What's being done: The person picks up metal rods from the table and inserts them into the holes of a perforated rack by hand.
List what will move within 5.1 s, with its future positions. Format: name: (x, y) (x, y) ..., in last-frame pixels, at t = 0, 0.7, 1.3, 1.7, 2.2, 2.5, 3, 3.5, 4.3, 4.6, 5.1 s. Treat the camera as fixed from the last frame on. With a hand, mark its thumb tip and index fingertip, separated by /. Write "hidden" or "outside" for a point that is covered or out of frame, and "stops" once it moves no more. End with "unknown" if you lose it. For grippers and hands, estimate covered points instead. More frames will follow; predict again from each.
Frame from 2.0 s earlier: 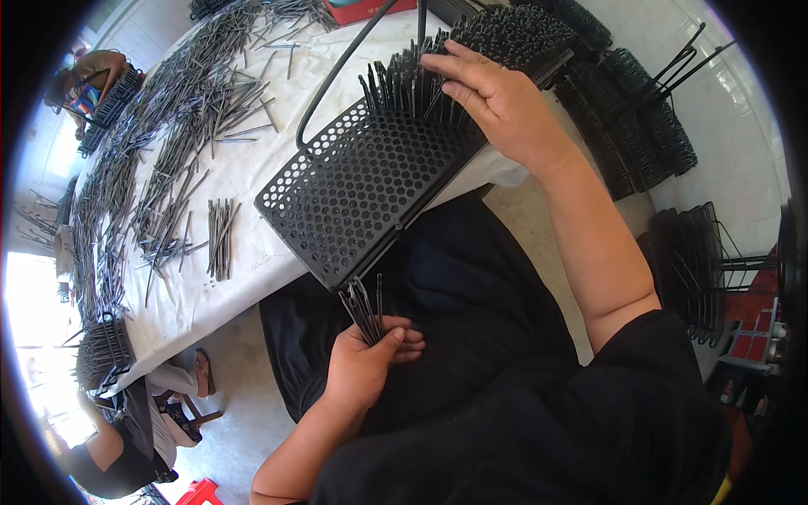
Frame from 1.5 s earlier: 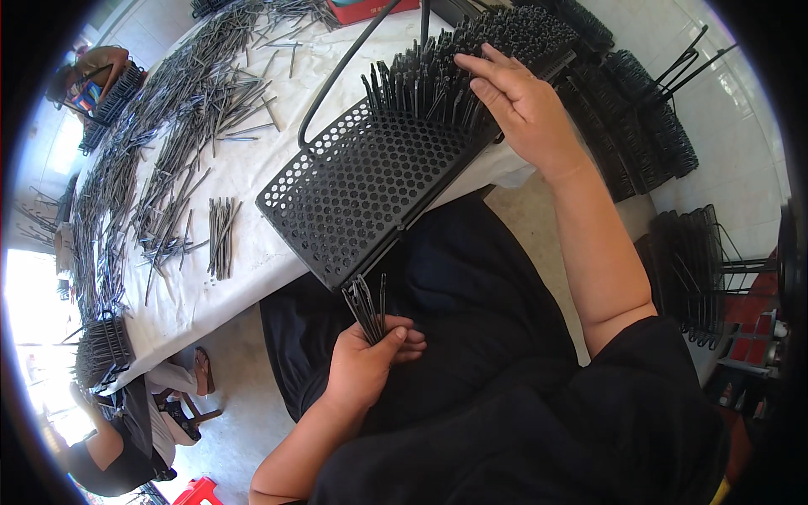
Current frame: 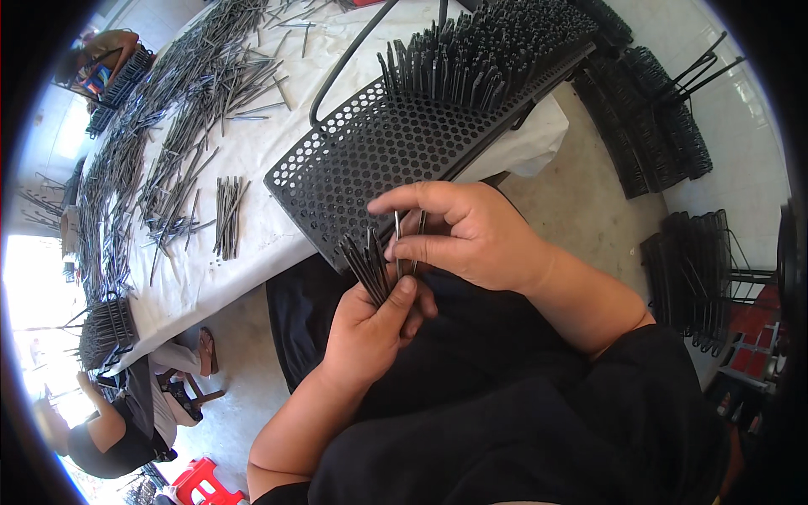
small bunch of metal rods: (374, 271) (354, 268) (355, 266) (381, 269) (378, 266) (371, 264) (376, 262) (369, 257) stops
left hand: (407, 277)/(429, 271) (391, 272)/(408, 271) (394, 272)/(411, 266) (420, 286)/(443, 279) (406, 279)/(424, 271) (404, 284)/(416, 274) (398, 278)/(416, 274) (385, 268)/(409, 264) (390, 270)/(412, 264) (390, 270)/(412, 266) (385, 275)/(409, 266)
right hand: (405, 245)/(380, 205) (471, 60)/(464, 32) (422, 96)/(420, 82) (398, 257)/(380, 235) (400, 204)/(390, 179) (458, 56)/(472, 43) (433, 70)/(433, 58) (435, 47)/(442, 32) (416, 48)/(415, 34) (392, 50)/(391, 41) (407, 205)/(391, 184)

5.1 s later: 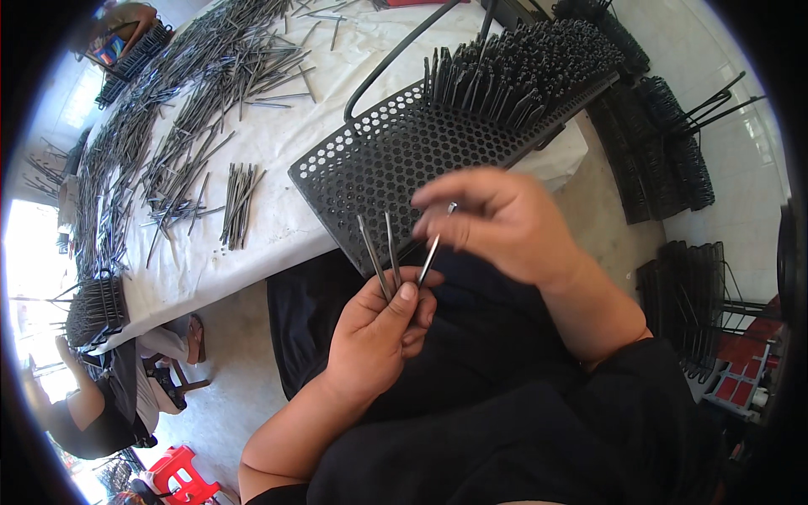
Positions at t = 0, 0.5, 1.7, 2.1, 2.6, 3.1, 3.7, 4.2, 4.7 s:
small bunch of metal rods: (393, 260) (416, 283) (378, 266) (376, 268) (381, 271) (433, 58) hidden hidden hidden
thick bundle of metal rods: (239, 206) (239, 206) (239, 206) (239, 206) (239, 206) (239, 206) (239, 206) (239, 206) (258, 191)
left hand: (408, 284)/(432, 277) (433, 314)/(452, 305) (409, 293)/(425, 286) (409, 296)/(423, 288) (410, 299)/(425, 291) (430, 314)/(424, 279) (434, 325)/(434, 289) (239, 222)/(210, 213) (258, 213)/(254, 213)
right hand: (441, 216)/(426, 193) (416, 272)/(390, 245) (434, 58)/(433, 37) (410, 48)/(410, 27) (410, 73)/(417, 64) (437, 49)/(465, 17) (417, 52)/(409, 32) (471, 169)/(469, 160) (472, 195)/(474, 194)

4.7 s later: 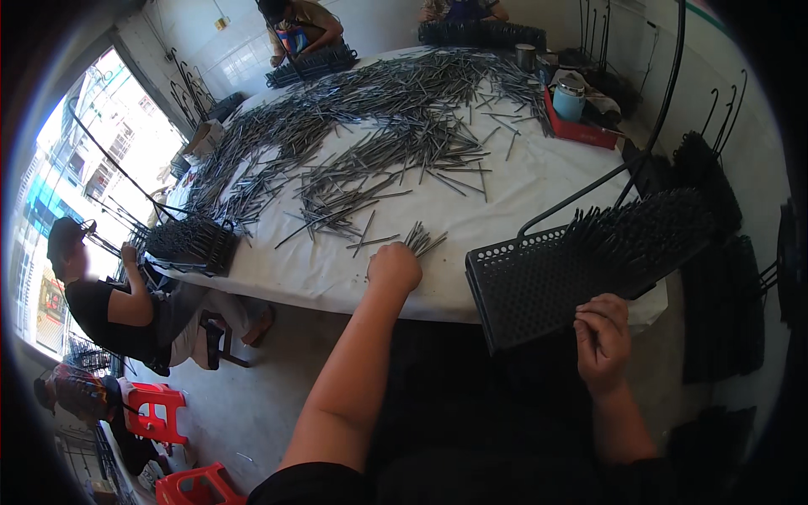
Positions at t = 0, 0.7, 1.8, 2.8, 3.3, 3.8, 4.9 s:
thick bundle of metal rods: (414, 246) hidden (518, 347) (514, 357) (509, 375) (505, 372) (481, 353)
fanned bunch of metal rods: hidden hidden hidden hidden hidden (535, 377) (637, 270)
left hand: (405, 263)/(399, 261) (496, 440)/(503, 423) (523, 372)/(535, 352) (522, 377)/(536, 361) (516, 398)/(529, 388) (512, 399)/(524, 388) (494, 377)/(503, 374)
right hand: (581, 317)/(584, 317) (465, 419)/(474, 402) (535, 348)/(527, 342) (523, 360)/(514, 348) (527, 362)/(522, 343) (537, 354)/(528, 344) (652, 264)/(654, 251)

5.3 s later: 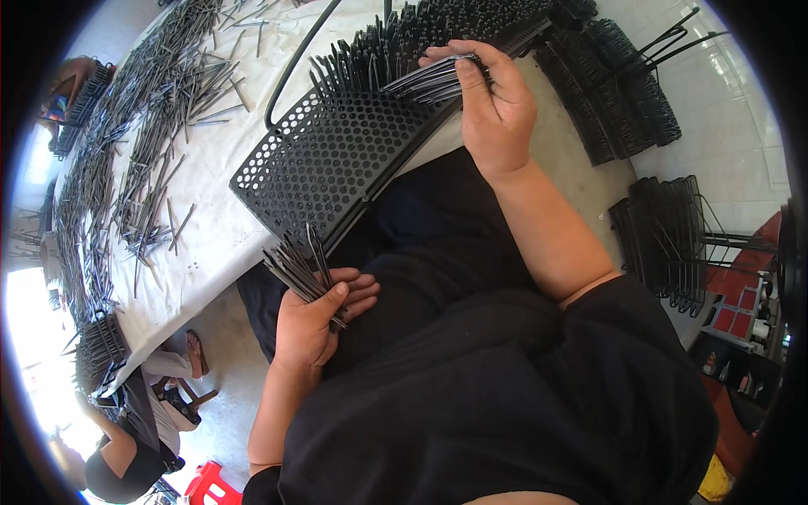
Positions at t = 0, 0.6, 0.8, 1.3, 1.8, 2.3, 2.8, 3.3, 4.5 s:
fanned bunch of metal rods: (429, 80) (425, 77) (422, 79) (416, 84) (415, 80) (383, 89) (365, 76) (367, 74) hidden
right hand: (460, 63)/(450, 44) (450, 55)/(434, 38) (448, 57)/(438, 41) (436, 63)/(428, 51) (439, 53)/(426, 43) (395, 81)/(382, 71) (375, 62)/(370, 58) (376, 59)/(367, 43) (395, 61)/(393, 42)

